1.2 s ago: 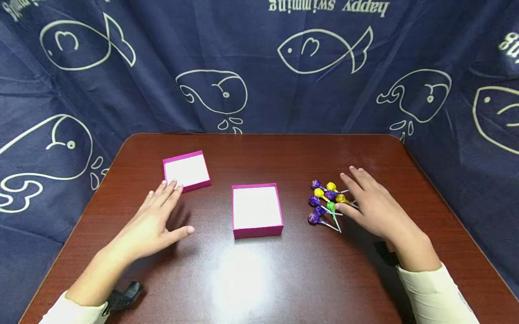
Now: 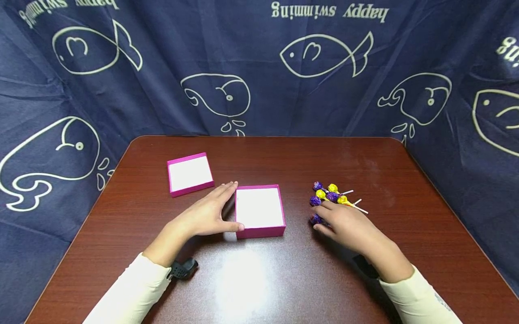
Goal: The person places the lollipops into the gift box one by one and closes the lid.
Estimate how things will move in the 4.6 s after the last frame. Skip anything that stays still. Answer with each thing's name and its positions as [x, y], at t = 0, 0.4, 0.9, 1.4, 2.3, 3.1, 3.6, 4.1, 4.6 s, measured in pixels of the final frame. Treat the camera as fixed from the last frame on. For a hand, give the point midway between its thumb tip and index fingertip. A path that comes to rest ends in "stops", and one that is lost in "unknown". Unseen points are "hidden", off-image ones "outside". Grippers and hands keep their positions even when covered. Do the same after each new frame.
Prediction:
purple lollipop: [315, 220] [315, 220] [313, 220] [312, 219] [302, 215] [285, 200] [269, 198] [255, 207] [248, 212]
right hand: [318, 219] [319, 219] [320, 221] [320, 223] [309, 219] [290, 203] [274, 203] [260, 209] [253, 213]

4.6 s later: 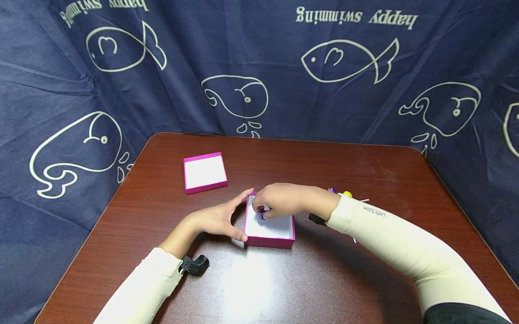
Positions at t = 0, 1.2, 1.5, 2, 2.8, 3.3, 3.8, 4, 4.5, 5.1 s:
purple lollipop: [262, 214] [253, 230] stops
right hand: [267, 216] [260, 228] [259, 229] [258, 231] [290, 190] [319, 195] [328, 202] [327, 204] [330, 206] [325, 203]

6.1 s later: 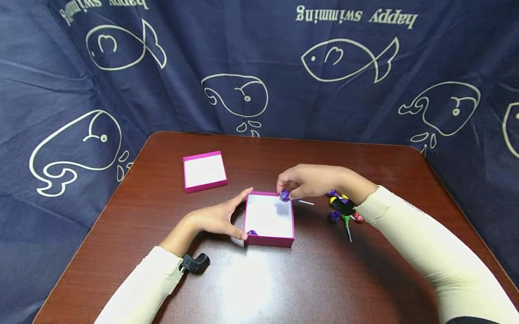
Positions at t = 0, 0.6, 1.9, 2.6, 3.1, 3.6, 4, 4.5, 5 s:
purple lollipop: [285, 195] [263, 210] [262, 228] stops
right hand: [289, 198] [269, 211] [268, 226] [268, 229] [267, 229] [266, 230] [266, 230] [272, 220] [286, 202]

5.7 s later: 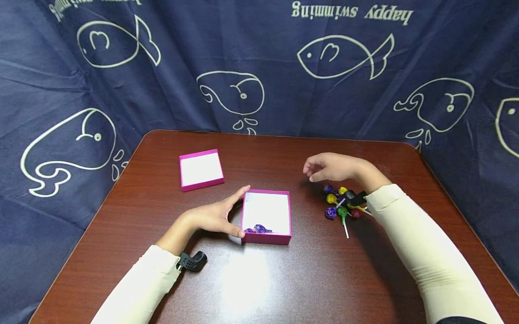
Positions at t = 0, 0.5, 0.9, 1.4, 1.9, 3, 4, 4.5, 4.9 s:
purple lollipop: [328, 189] [328, 189] [328, 189] [327, 188] [324, 186] [306, 177] [261, 200] [254, 210] [253, 218]
right hand: [313, 179] [322, 183] [328, 183] [332, 188] [330, 187] [310, 177] [267, 201] [260, 211] [259, 218]

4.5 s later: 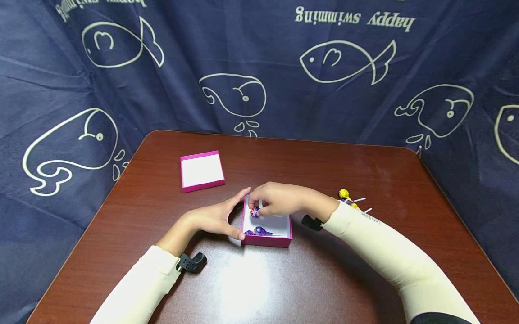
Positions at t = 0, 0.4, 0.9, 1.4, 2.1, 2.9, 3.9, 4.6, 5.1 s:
purple lollipop: [255, 212] [254, 221] [251, 221] stops
right hand: [261, 213] [260, 220] [255, 222] [256, 223] [256, 224] [259, 223] [260, 223] [263, 215] [282, 198]

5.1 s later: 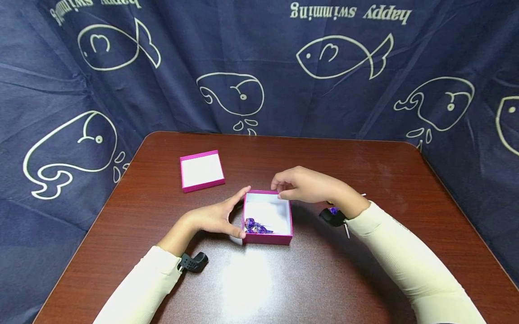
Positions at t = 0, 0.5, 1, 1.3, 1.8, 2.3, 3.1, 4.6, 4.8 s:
purple lollipop: [333, 212] [333, 212] [333, 212] [333, 212] [331, 214] [330, 213] [318, 206] [273, 198] [265, 197]
right hand: [281, 196] [309, 199] [327, 200] [332, 204] [333, 212] [334, 214] [323, 207] [279, 200] [271, 199]

